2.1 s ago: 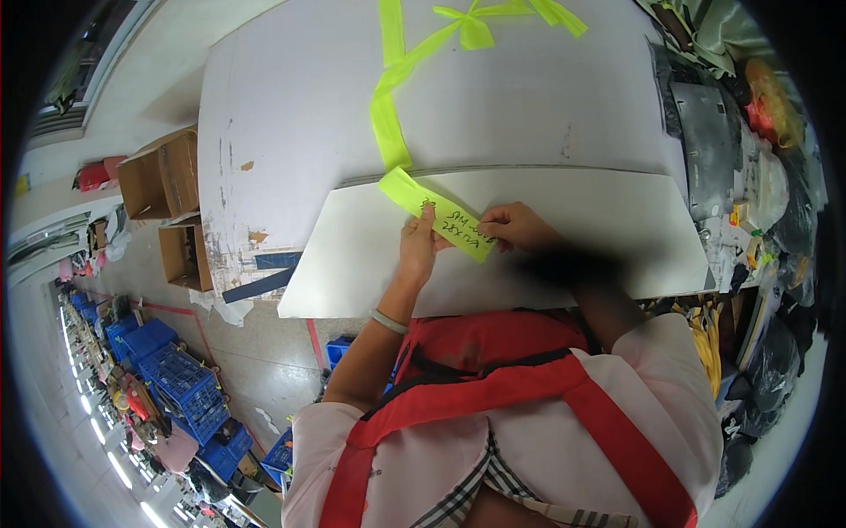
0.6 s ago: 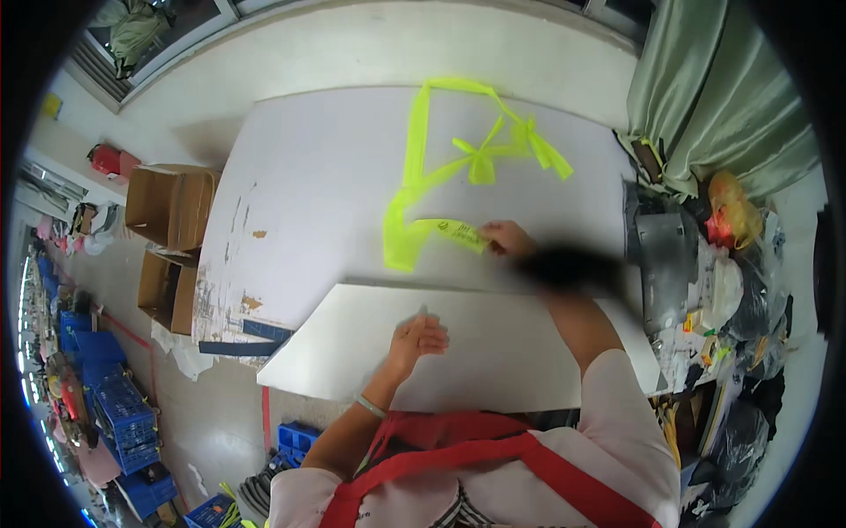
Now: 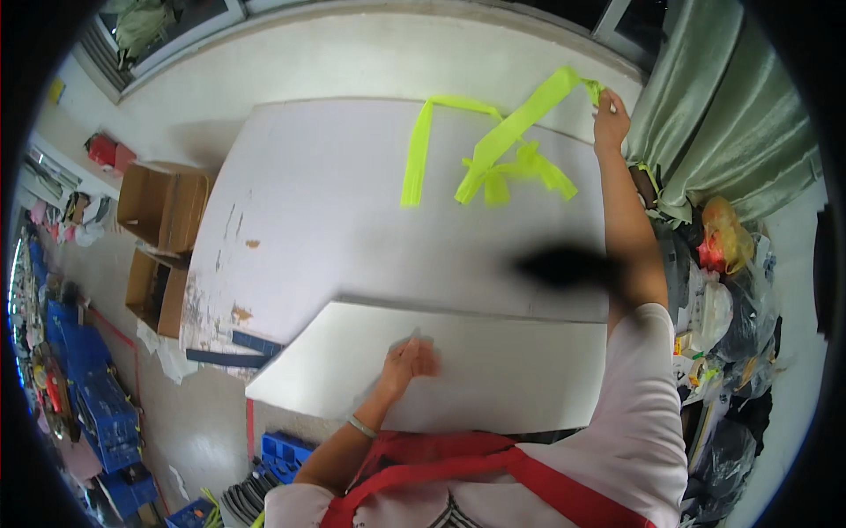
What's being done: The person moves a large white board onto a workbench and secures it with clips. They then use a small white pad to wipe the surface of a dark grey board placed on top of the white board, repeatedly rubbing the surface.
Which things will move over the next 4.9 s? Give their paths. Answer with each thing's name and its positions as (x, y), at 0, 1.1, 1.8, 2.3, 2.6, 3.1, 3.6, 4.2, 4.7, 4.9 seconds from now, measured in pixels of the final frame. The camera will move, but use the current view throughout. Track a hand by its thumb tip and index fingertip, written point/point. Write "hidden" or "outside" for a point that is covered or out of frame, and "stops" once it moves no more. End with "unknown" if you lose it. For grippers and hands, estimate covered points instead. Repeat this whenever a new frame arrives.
neon yellow ribbon with writing: (516, 125) (502, 185) stops
large metal clip: hidden hidden hidden hidden hidden hidden (645, 364) (645, 364) (647, 349) (649, 347)
left hand: (414, 337)/(430, 346) (393, 488)/(392, 486) (384, 492)/(382, 490) (379, 504)/(376, 500) (381, 511)/(377, 507) (387, 501)/(383, 497) (362, 448)/(360, 438) (372, 425)/(371, 415) (397, 436)/(397, 428) (395, 440)/(395, 433)
right hand: (601, 92)/(604, 89) (481, 349)/(478, 328) (483, 347)/(480, 329) (505, 456)/(495, 452) (564, 435)/(563, 433) (522, 418)/(521, 417) (527, 432)/(528, 429) (626, 417)/(632, 411) (648, 343)/(650, 340) (657, 339)/(656, 335)

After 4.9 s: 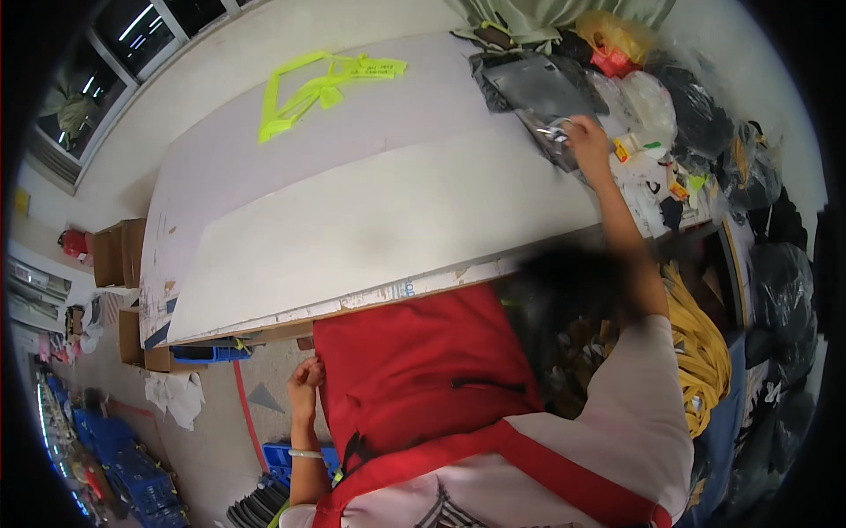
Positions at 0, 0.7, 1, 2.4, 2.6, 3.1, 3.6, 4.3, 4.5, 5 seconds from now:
stack of large white and grey boards: (381, 222) (360, 226) (339, 234) (301, 247) (308, 239) (374, 224) (382, 218) (349, 228) (356, 225) (356, 227)
large metal clip: (555, 133) (472, 164) stops
left hand: (317, 366)/(318, 360) (237, 312)/(217, 323) (223, 297)/(222, 325) (202, 302)/(203, 324) (185, 309)/(192, 308) (187, 314)/(199, 316) (185, 310)/(197, 316) (189, 306)/(194, 307) stops
right hand: (564, 125)/(564, 125) (632, 206)/(630, 202) (636, 200)/(628, 197) (640, 197)/(631, 190) (646, 200)/(638, 202) (632, 205)/(622, 211) (628, 198)/(614, 211) (635, 206)/(615, 206) (616, 206)/(614, 206) (622, 201)/(624, 200)

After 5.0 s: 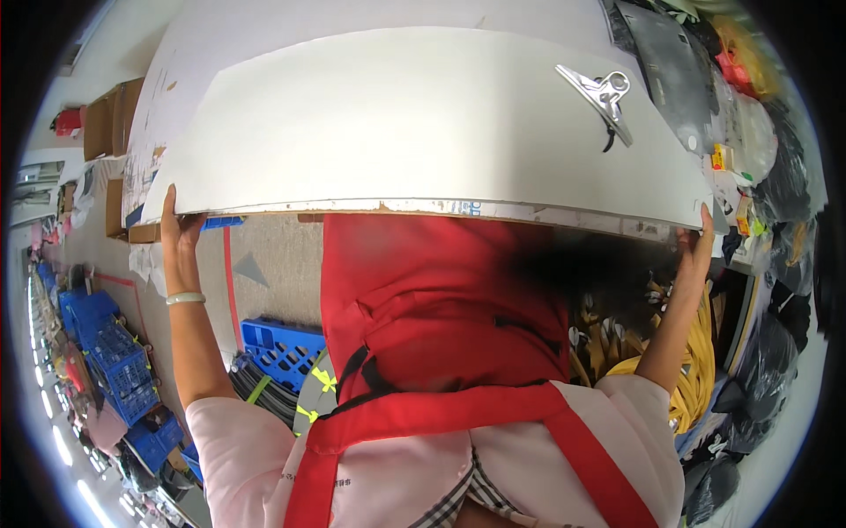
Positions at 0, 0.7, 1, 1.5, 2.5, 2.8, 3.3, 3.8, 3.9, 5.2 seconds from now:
stack of large white and grey boards: (430, 114) (449, 122) (458, 118) (446, 113) (396, 102) (397, 110) (451, 116) (455, 118) (458, 120) (471, 131)
left hand: (172, 185)/(183, 184) (205, 182)/(214, 179) (202, 185)/(211, 182) (220, 189)/(224, 187) (197, 193)/(189, 198) (172, 193)/(169, 205) (180, 185)/(180, 189) (164, 190)/(173, 190) (163, 192)/(171, 191) (295, 161)/(285, 133)
right hand: (702, 207)/(700, 204) (714, 225)/(708, 220) (722, 222)/(715, 215) (724, 226)/(716, 220) (723, 217)/(715, 210) (723, 215)/(712, 206) (724, 227)/(718, 224) (721, 228)/(715, 223) (720, 229)/(713, 223) (579, 230)/(589, 199)

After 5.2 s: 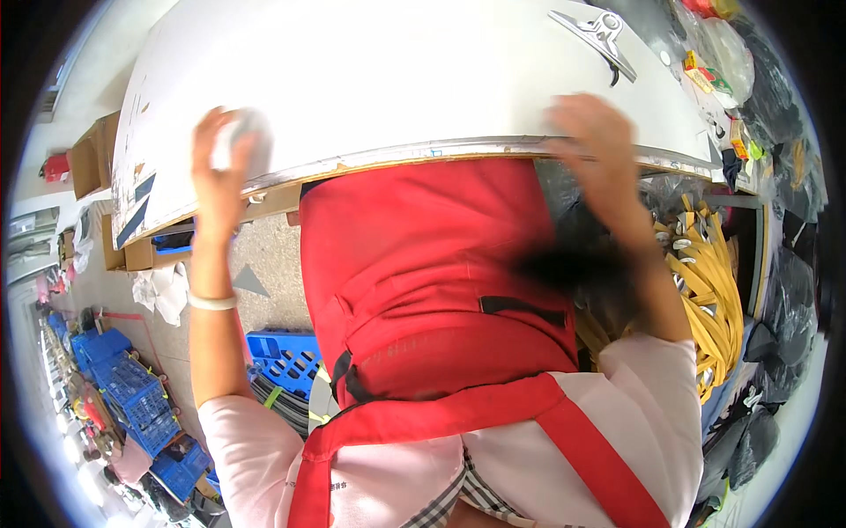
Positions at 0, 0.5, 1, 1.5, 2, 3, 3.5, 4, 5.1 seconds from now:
stack of large white and grey boards: (410, 69) (400, 76) (400, 73) (404, 70) (402, 70) (405, 71) (408, 72) (409, 74) (310, 72)
left hand: (247, 137)/(234, 113) (396, 151)/(406, 113) (392, 149)/(403, 115) (389, 151)/(398, 115) (388, 148)/(397, 112) (372, 140)/(399, 105) (371, 142)/(395, 108) (364, 147)/(390, 113) (341, 160)/(342, 119)
right hand: (553, 149)/(553, 110) (485, 142)/(457, 109) (482, 138)/(455, 107) (478, 140)/(453, 108) (481, 140)/(458, 107) (501, 134)/(470, 107) (499, 134)/(467, 110) (492, 137)/(461, 113) (494, 146)/(472, 117)

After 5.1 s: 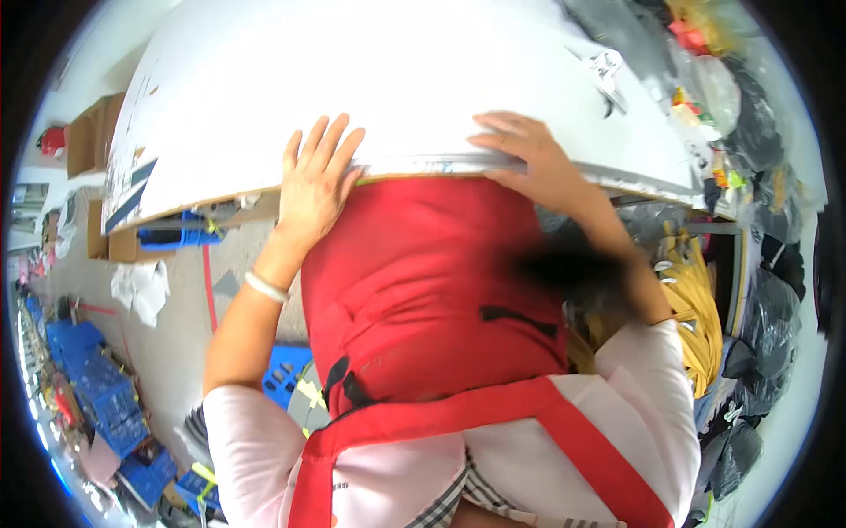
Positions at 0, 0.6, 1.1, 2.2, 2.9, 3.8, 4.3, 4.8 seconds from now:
stack of large white and grey boards: (416, 82) (416, 82) (416, 82) (416, 82) (416, 82) (416, 82) (364, 66) (365, 63)
large metal clip: (601, 74) (488, 39) (253, 255) (206, 228) (245, 110) stops
left hand: (351, 168)/(359, 127) (330, 247)/(307, 222) (281, 229)/(253, 212) (264, 233)/(235, 197) (193, 183)/(183, 192) (190, 183)/(191, 183) (175, 188)/(182, 180) (189, 178)/(188, 178)
right hand: (498, 165)/(481, 137) (496, 21)/(498, 27) (267, 226)/(269, 221) (248, 216)/(225, 198) (257, 88)/(263, 79) (252, 89)/(261, 84) stops

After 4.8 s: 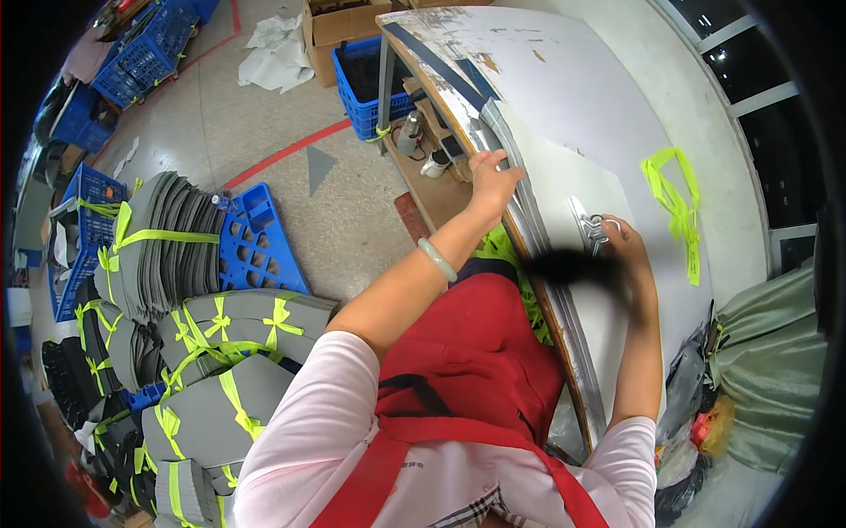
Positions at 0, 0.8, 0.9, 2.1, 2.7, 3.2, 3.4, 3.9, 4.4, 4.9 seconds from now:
stack of large white and grey boards: (584, 240) (586, 243) (588, 245) (592, 238) (590, 239) (594, 238) (591, 241) (584, 263) (627, 322) (627, 345)
large metal clip: (591, 228) (589, 229) (589, 229) (579, 140) (570, 143) (566, 150) (563, 150) (555, 146) (574, 151) (574, 151)
left hand: (518, 169)/(504, 154) (520, 168)/(506, 150) (521, 167)/(503, 149) (521, 141)/(498, 111) (518, 146)/(517, 136) (524, 141)/(524, 133) (517, 142)/(518, 135) (502, 142)/(501, 133) (574, 333)/(586, 324) (594, 345)/(587, 339)
right hand: (604, 223)/(600, 220) (607, 227)/(599, 222) (607, 228)/(599, 223) (581, 120)/(576, 120) (576, 122)/(567, 119) (561, 119)/(562, 127) (554, 118)/(554, 125) (562, 128)/(568, 119) (592, 390)/(605, 377) (604, 380)/(599, 377)

